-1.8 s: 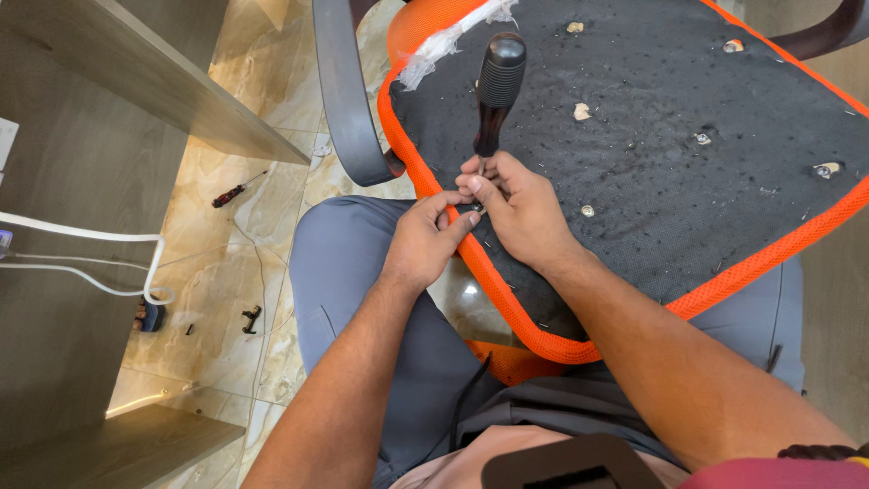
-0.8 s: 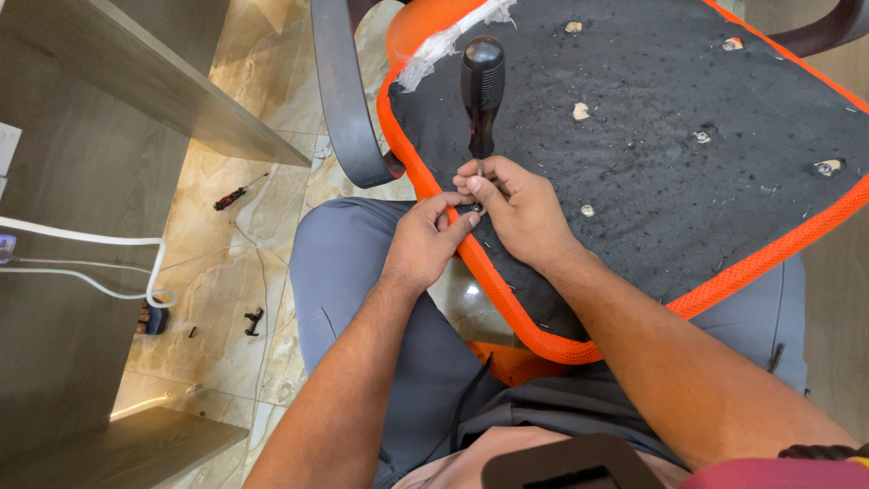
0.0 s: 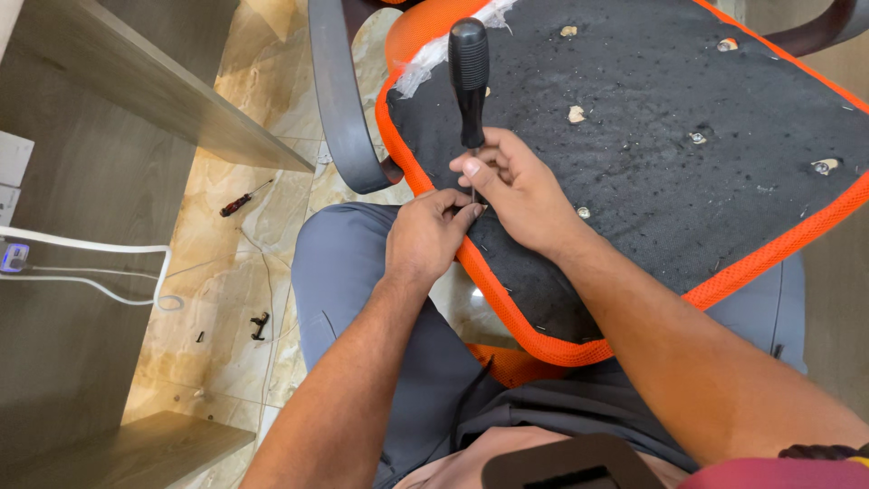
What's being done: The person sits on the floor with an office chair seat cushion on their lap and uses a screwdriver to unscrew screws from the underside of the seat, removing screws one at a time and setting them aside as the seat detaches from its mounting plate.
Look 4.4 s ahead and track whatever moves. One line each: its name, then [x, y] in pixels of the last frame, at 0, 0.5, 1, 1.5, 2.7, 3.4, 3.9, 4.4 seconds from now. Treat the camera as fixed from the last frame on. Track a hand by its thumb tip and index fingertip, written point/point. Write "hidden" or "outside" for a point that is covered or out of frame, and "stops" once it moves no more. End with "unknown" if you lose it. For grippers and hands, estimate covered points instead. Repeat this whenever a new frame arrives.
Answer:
large black-handled screwdriver: [470, 98] [473, 103] [470, 115] [458, 127] [478, 111] [470, 117] [456, 120] [445, 123]
right hand: [468, 167]/[463, 138] [458, 144]/[456, 131] [455, 155]/[454, 133] [456, 169]/[434, 129] [460, 162]/[461, 131] [461, 164]/[452, 129] [456, 164]/[447, 138] [452, 161]/[437, 137]

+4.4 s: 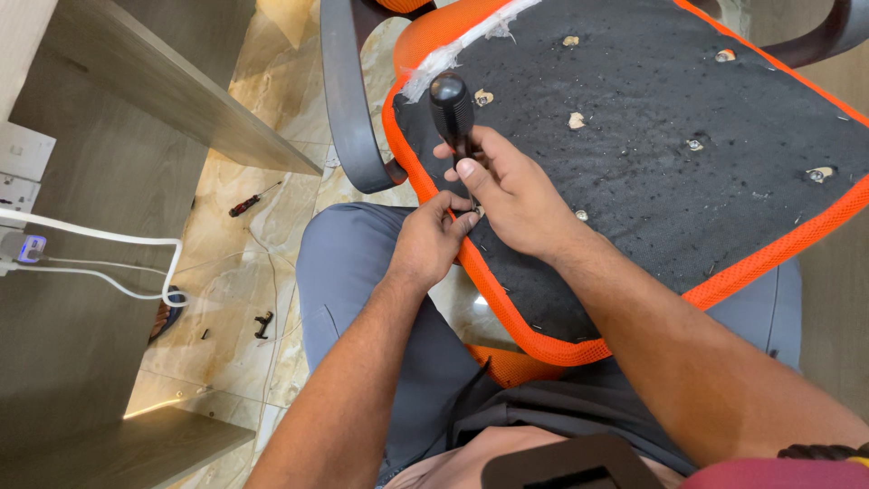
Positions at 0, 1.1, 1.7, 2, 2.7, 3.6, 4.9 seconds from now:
right hand: [461, 166]/[447, 142] [464, 168]/[455, 138] [464, 165]/[454, 138] [446, 179]/[451, 148] [459, 163]/[464, 138] [465, 160]/[460, 130] [450, 185]/[452, 155]

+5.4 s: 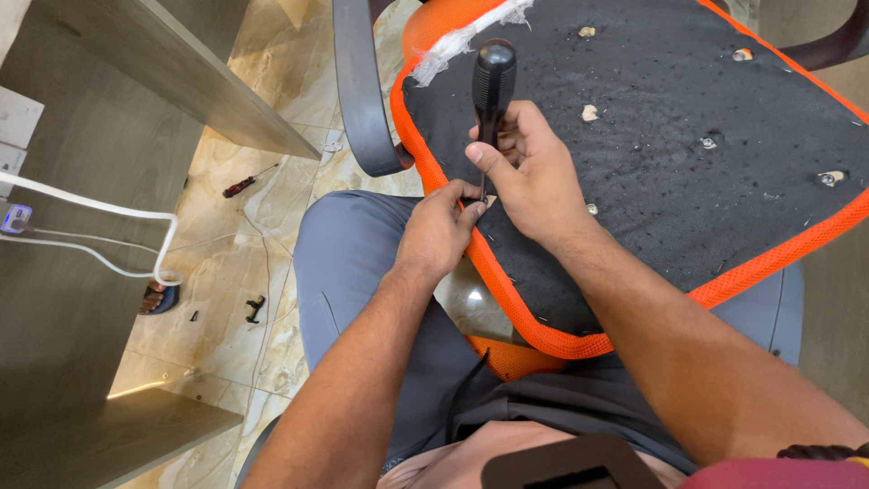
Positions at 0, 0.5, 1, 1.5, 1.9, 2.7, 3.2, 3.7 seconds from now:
right hand: [473, 149]/[481, 124] [477, 149]/[472, 124] [487, 140]/[476, 112] [475, 146]/[465, 113] [467, 146]/[465, 115] [475, 149]/[468, 121] [476, 159]/[482, 125] [479, 157]/[469, 129]

